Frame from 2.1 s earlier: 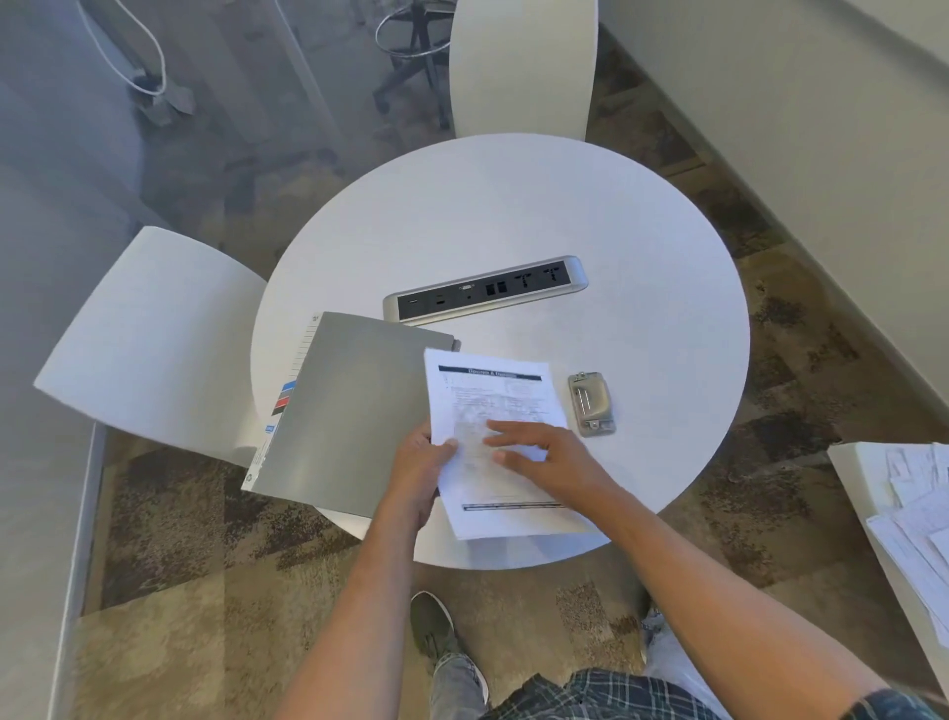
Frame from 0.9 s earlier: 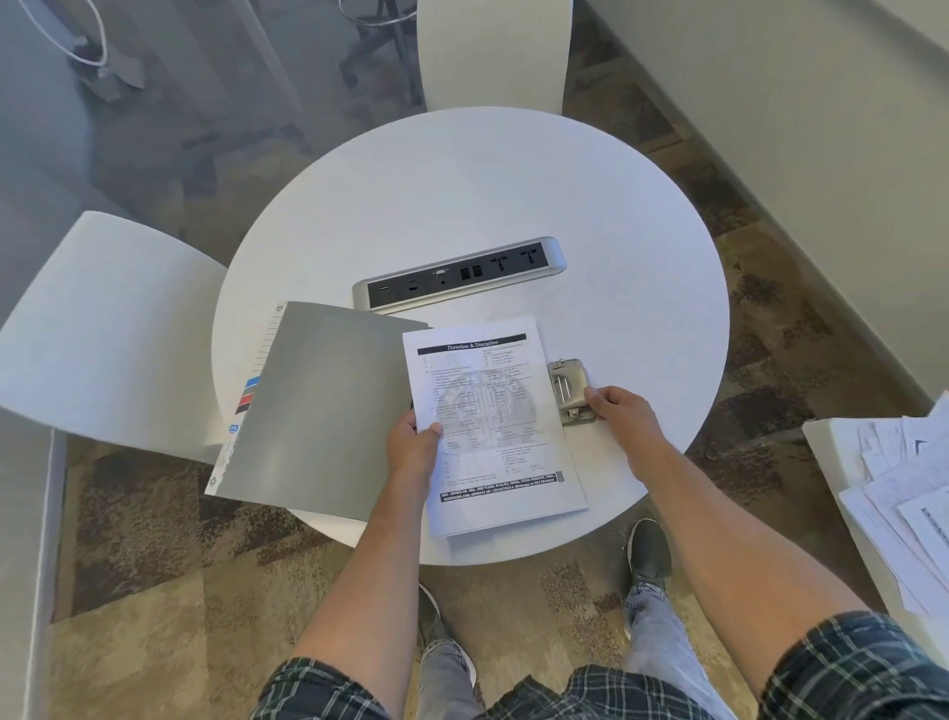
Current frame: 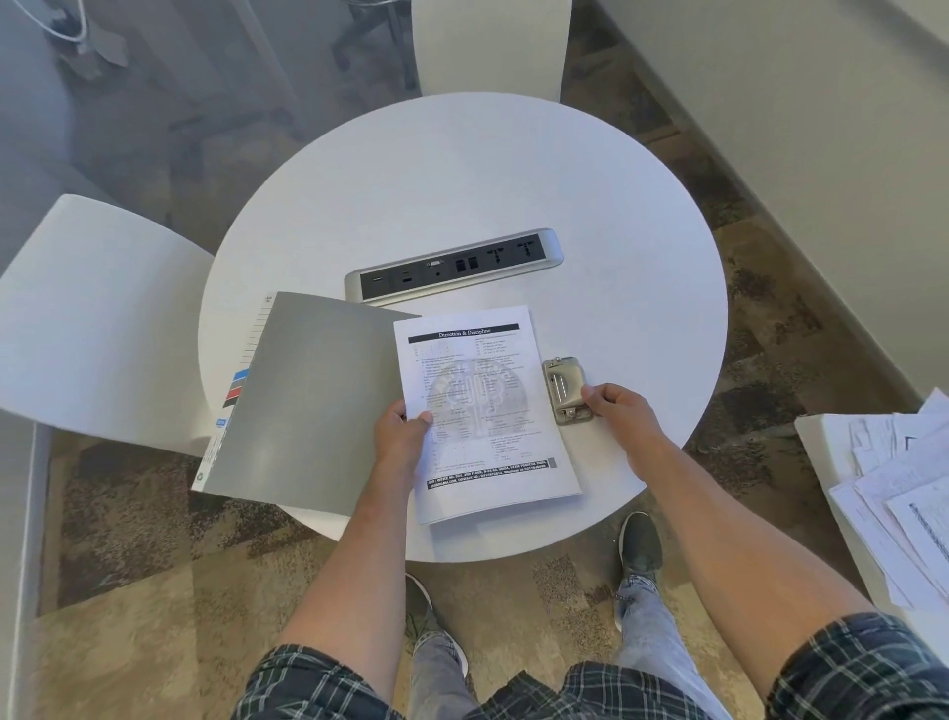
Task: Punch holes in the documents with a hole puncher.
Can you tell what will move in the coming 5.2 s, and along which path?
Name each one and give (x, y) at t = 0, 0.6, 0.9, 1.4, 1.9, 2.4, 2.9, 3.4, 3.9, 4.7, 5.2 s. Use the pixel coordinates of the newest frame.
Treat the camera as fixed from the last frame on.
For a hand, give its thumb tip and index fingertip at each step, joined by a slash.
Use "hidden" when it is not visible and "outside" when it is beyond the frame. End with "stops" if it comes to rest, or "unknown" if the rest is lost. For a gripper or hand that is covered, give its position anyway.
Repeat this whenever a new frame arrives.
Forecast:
stack of printed documents: (483, 414) (484, 413) (493, 416) (504, 415) (502, 406) (502, 408) (506, 413) (504, 412) (501, 412) (522, 416) (550, 404)
metal hole puncher: (566, 390) (568, 391) (569, 391) (570, 390) (570, 391) (570, 390) (570, 389) (571, 390) (565, 384) (616, 372) (640, 368)
left hand: (429, 420)/(429, 403) (431, 419)/(432, 402) (443, 416)/(442, 398) (450, 417)/(454, 405) (449, 412)/(452, 399) (447, 412)/(452, 403) (449, 417)/(456, 406) (448, 418)/(455, 410) (448, 419)/(453, 413) (462, 415)/(460, 403) (472, 396)/(466, 392)
right hand: (584, 391)/(586, 409) (582, 392)/(585, 411) (580, 389)/(582, 410) (574, 377)/(588, 400) (573, 376)/(596, 402) (573, 374)/(598, 404) (574, 372)/(598, 402) (575, 373)/(600, 386) (569, 371)/(583, 389) (643, 369)/(644, 382) (661, 371)/(680, 366)

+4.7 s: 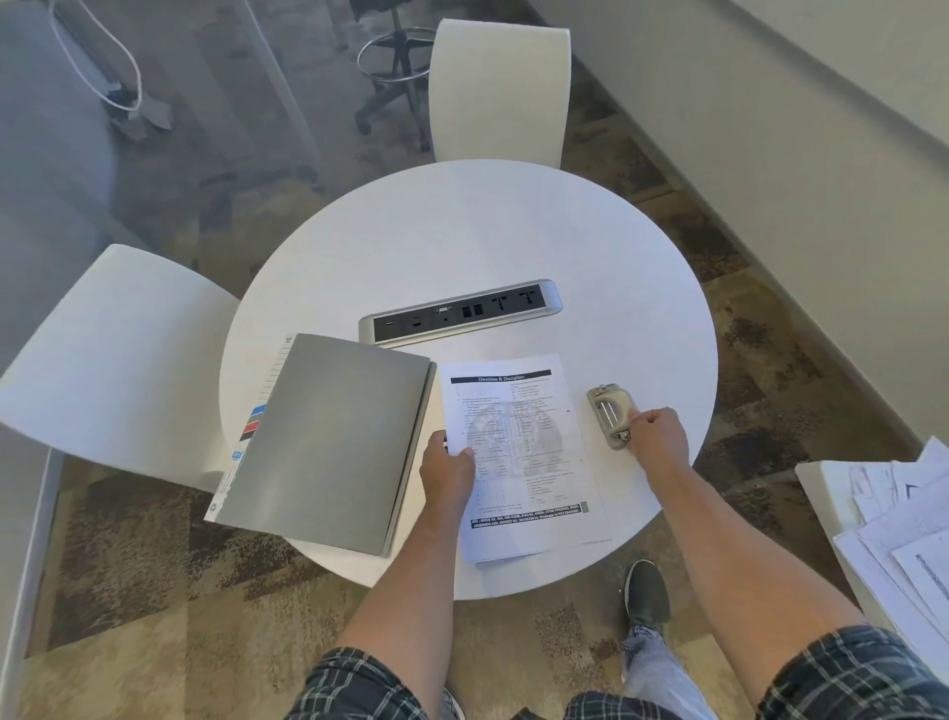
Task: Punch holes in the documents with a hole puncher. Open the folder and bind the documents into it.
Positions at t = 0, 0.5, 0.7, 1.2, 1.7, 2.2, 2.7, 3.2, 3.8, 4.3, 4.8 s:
stack of printed documents: (522, 454) (549, 443) stops
metal hole puncher: (612, 414) (635, 411) stops
grey ring binder folder: (328, 441) (328, 441) (327, 439) (327, 445) (339, 432) (338, 443) (330, 454) (342, 462) stops
left hand: (465, 452)/(463, 441) (475, 434)/(470, 430) (407, 447)/(390, 424) (316, 443)/(249, 434) (303, 437)/(277, 434) (300, 544)/(290, 477) (209, 529)/(246, 512) (182, 551)/(115, 617) (355, 513)/(356, 458) (370, 493)/(365, 477) (368, 505)/(360, 491)
right hand: (637, 412)/(639, 424) (655, 414)/(673, 409) (568, 418)/(575, 403) (413, 467)/(402, 446) (376, 415)/(389, 421) (330, 393)/(335, 408) (344, 494)/(357, 439) (364, 489)/(360, 457) (378, 494)/(360, 470) (374, 495)/(363, 479) (378, 494)/(368, 485)

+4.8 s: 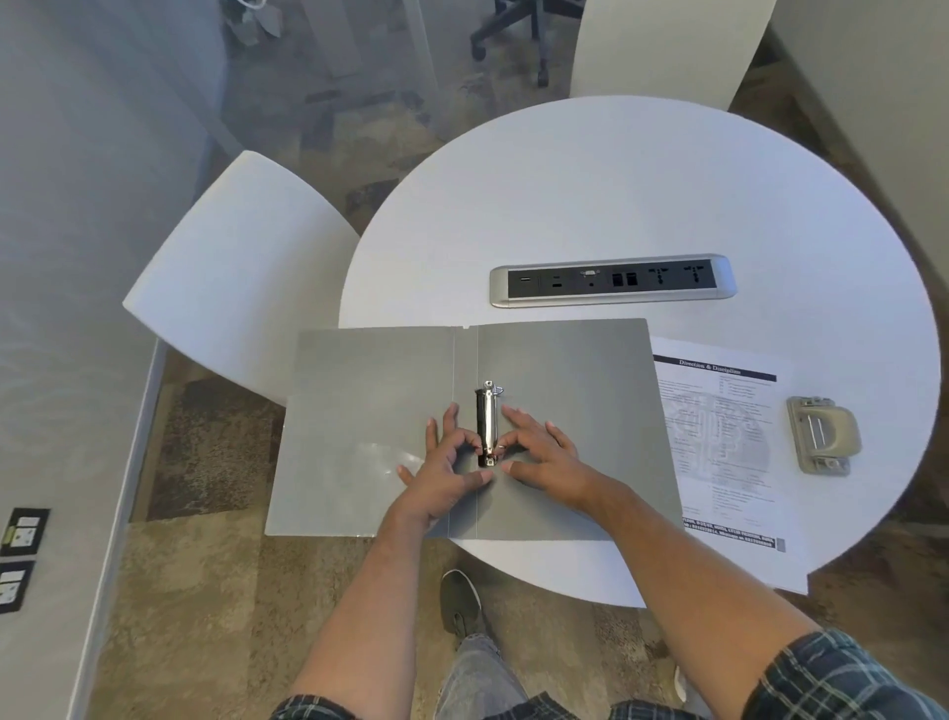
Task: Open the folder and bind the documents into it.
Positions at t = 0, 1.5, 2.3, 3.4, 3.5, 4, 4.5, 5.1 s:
stack of printed documents: (718, 448) (729, 459) (777, 428) (515, 407) (502, 428) (570, 438) stops
left hand: (494, 477)/(487, 461) (630, 525)/(624, 451) (635, 504)/(615, 464) (527, 405)/(533, 380) (572, 424)/(576, 385) (515, 392)/(494, 375) (494, 396)/(489, 396) (503, 393)/(490, 399)
right hand: (506, 468)/(494, 455) (758, 476)/(784, 504) (793, 448)/(795, 440) (546, 423)/(529, 393) (559, 411)/(529, 406) (606, 434)/(604, 416) (594, 432)/(595, 421) (605, 426)/(606, 424)

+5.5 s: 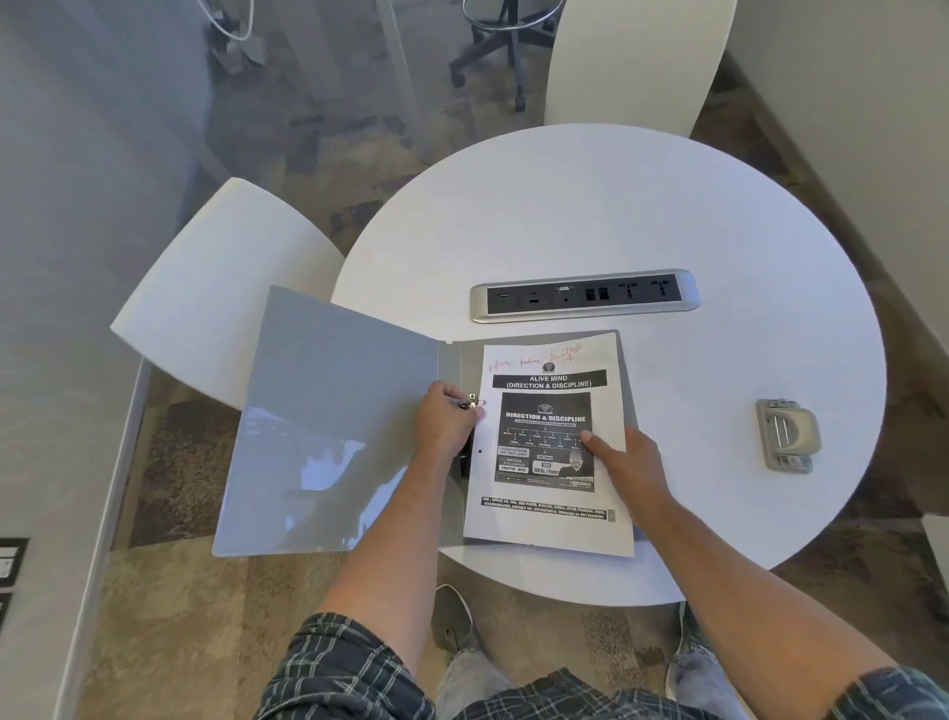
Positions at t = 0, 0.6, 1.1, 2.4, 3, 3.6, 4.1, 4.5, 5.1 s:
left hand: (483, 413)/(463, 402) (488, 460)/(474, 446) (497, 464)/(489, 465) (489, 418)/(464, 399) (482, 392)/(510, 415) (505, 411)/(498, 408) (477, 399)/(485, 397) (487, 389)/(481, 407) (491, 394)/(483, 406)
right hand: (586, 434)/(591, 430) (590, 440)/(600, 434) (606, 442)/(625, 430) (469, 421)/(461, 433) (515, 426)/(514, 388) (603, 431)/(600, 427) (604, 429)/(604, 425) (603, 426)/(601, 421) (610, 430)/(613, 428)

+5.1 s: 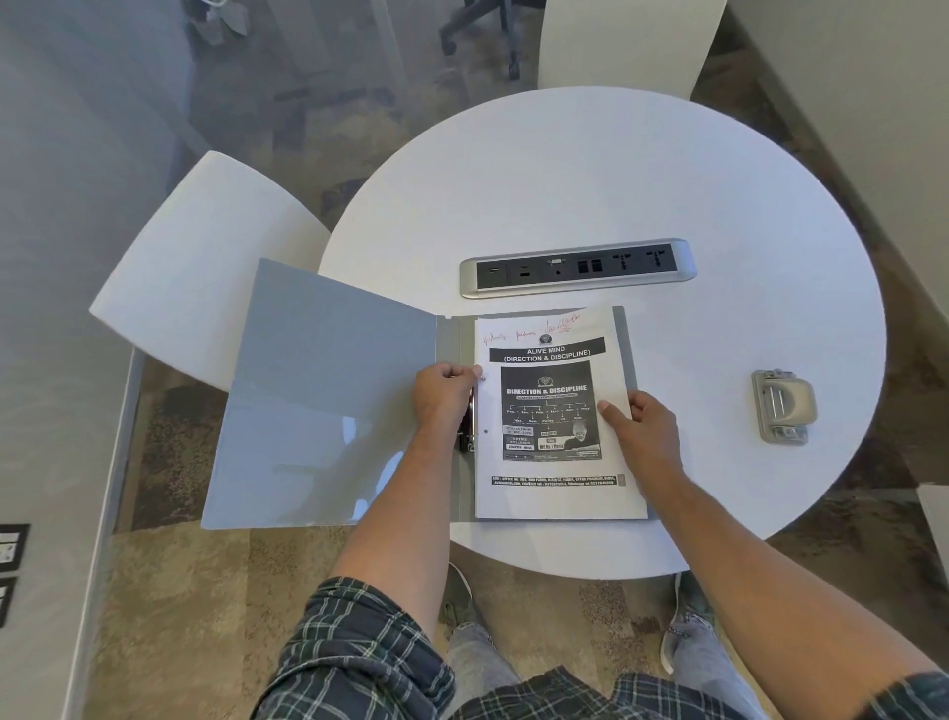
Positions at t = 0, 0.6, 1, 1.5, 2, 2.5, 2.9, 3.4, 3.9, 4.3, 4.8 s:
stack of printed documents: (555, 413) (552, 407) (549, 413) (549, 419) (549, 420) (551, 413) (547, 414) (548, 413) (546, 416) (545, 413) (423, 398)
left hand: (481, 371)/(473, 382) (491, 420)/(480, 435) (479, 431)/(473, 438) (476, 440)/(469, 437) (481, 429)/(459, 433) (480, 447)/(465, 438) (490, 426)/(464, 450) (478, 438)/(462, 444) (500, 463)/(469, 420) (529, 445)/(467, 415) (426, 391)/(400, 386)
right hand: (603, 404)/(606, 402) (599, 400)/(603, 396) (596, 400)/(600, 397) (599, 412)/(603, 403) (583, 428)/(584, 381) (500, 460)/(488, 428) (505, 461)/(489, 436) (514, 460)/(494, 433) (589, 420)/(630, 409) (575, 397)/(577, 402) (441, 374)/(407, 399)

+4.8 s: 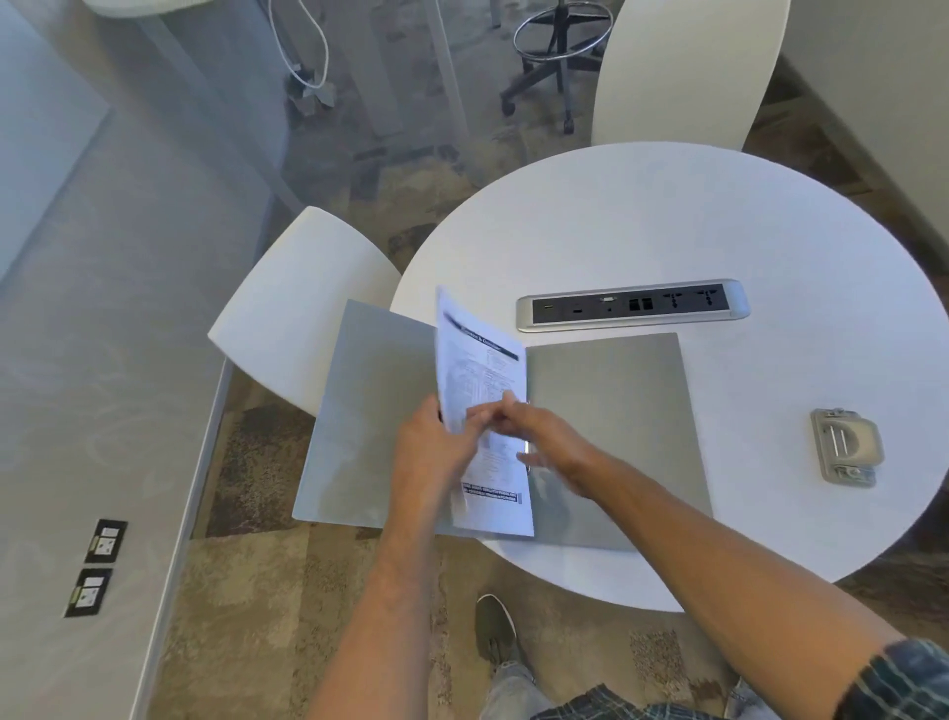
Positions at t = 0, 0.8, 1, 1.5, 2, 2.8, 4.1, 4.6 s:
stack of printed documents: (483, 416) (473, 426) (497, 413) (603, 439) (598, 442) (597, 441) (604, 450) (604, 450)
left hand: (487, 409)/(464, 405) (433, 433)/(438, 427) (489, 415)/(490, 416) (547, 440)/(536, 445) (529, 444)/(515, 447) (537, 428)/(524, 421) (537, 451)/(530, 457) (545, 447)/(530, 442)
right hand: (501, 395)/(469, 417) (513, 485)/(516, 440) (528, 443)/(526, 417) (659, 440)/(669, 427) (562, 480)/(534, 449) (561, 490)/(541, 440) (535, 466)/(549, 483) (541, 468)/(552, 416)

